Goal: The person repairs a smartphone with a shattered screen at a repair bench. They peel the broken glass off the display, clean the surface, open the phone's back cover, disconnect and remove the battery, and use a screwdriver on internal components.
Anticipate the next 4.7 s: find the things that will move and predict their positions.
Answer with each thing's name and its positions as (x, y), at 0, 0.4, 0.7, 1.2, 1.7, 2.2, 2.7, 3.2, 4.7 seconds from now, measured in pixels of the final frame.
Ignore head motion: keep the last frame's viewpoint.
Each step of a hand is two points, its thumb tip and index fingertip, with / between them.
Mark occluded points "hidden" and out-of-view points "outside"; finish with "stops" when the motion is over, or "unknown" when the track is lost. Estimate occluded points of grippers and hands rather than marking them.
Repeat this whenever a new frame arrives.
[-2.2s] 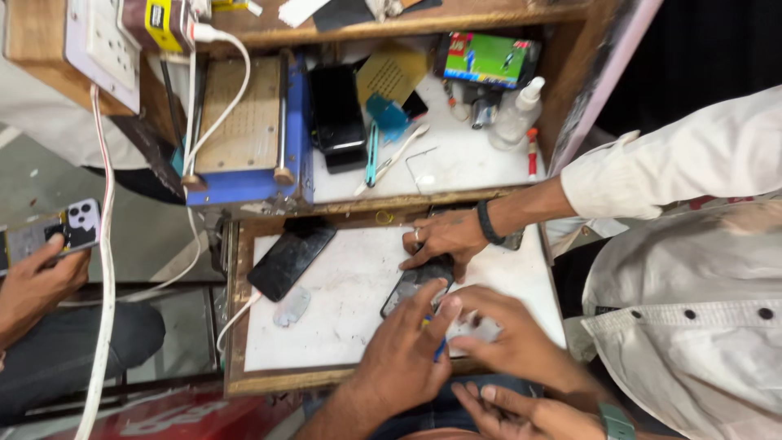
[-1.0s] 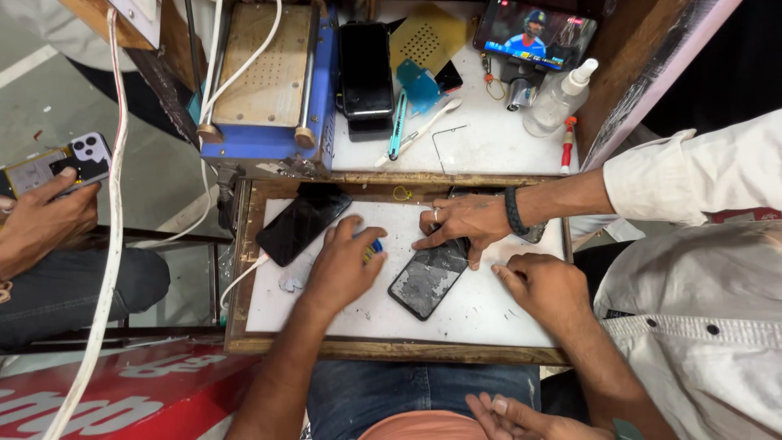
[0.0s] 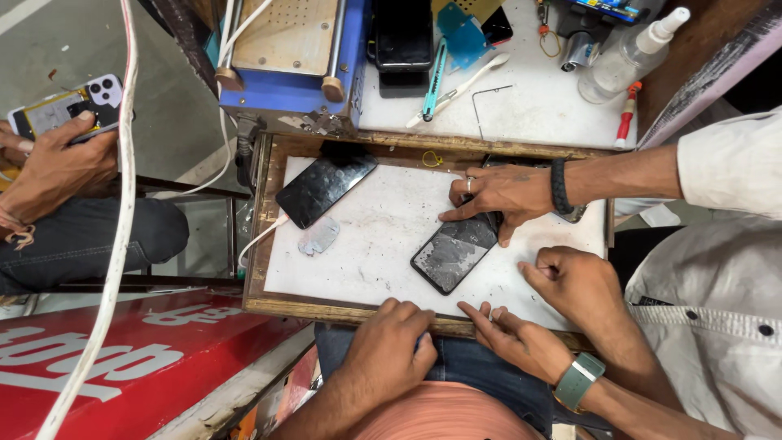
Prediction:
blue wire spool with yellow label: (433, 313) (446, 357) (443, 340) (459, 357) (328, 277) (341, 266) (374, 240) (372, 257) (372, 257)
left hand: (425, 342)/(428, 318) (455, 357)/(457, 333) (449, 342)/(451, 320) (466, 362)/(471, 340) (337, 268)/(330, 256) (346, 252)/(345, 240) (387, 242)/(379, 224) (474, 309)/(477, 262) unknown
right hand: (523, 268)/(549, 278) (534, 271)/(552, 277) (555, 269)/(578, 281) (563, 273)/(587, 282) (602, 246)/(608, 270) (638, 245)/(643, 224) (499, 268)/(501, 243) (491, 293)/(490, 287) (561, 273)/(532, 248)

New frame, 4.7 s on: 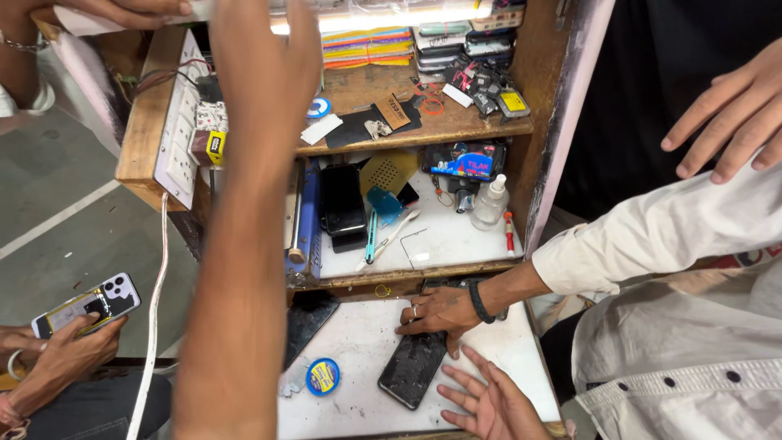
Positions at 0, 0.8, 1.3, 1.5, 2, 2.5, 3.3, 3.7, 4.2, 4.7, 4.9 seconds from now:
smartphone with shattered screen: (413, 365) (431, 346) (440, 373) (445, 379) (441, 379) (441, 384) (442, 383) (439, 385) stops
left hand: (308, 35)/outside (431, 394)/(411, 346) (405, 365)/(390, 340) (411, 335)/(410, 326) (398, 343)/(404, 346) (394, 344)/(403, 343) (393, 344)/(398, 342) (393, 343)/(393, 340) stops
right hand: (485, 365)/(463, 350) (477, 360)/(482, 332) (436, 355)/(409, 356) (432, 350)/(408, 366) (437, 346)/(410, 356) (432, 353)/(406, 362) stops

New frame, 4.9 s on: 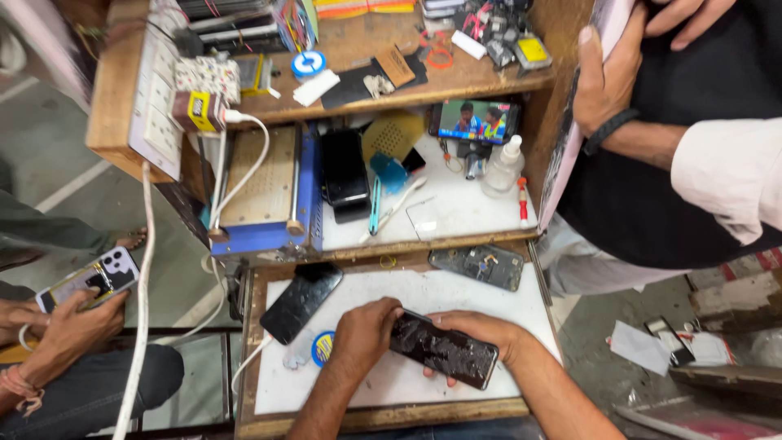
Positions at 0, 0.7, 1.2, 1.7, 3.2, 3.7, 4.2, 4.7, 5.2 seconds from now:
left hand: (398, 311)/(398, 307) (398, 308)/(398, 302) (396, 310)/(396, 298) (422, 346)/(395, 296) (397, 300)/(402, 305) (399, 303)/(408, 310) stops

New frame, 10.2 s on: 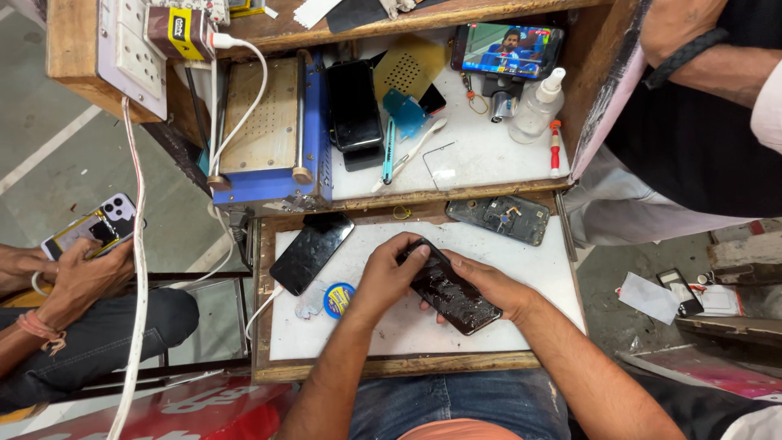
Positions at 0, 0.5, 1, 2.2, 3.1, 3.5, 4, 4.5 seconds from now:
left hand: (424, 253)/(429, 251) (423, 252)/(430, 248) (423, 255)/(431, 249) (416, 250)/(420, 243) (416, 244)/(413, 243) stops

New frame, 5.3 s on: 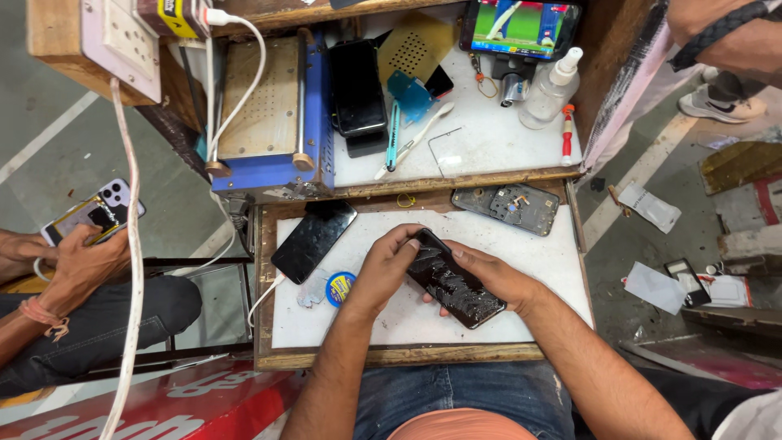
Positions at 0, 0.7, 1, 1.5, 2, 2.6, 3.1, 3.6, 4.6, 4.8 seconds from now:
left hand: (421, 240)/(431, 233) (423, 241)/(427, 232) (421, 243)/(428, 235) (416, 239)/(412, 238) stops

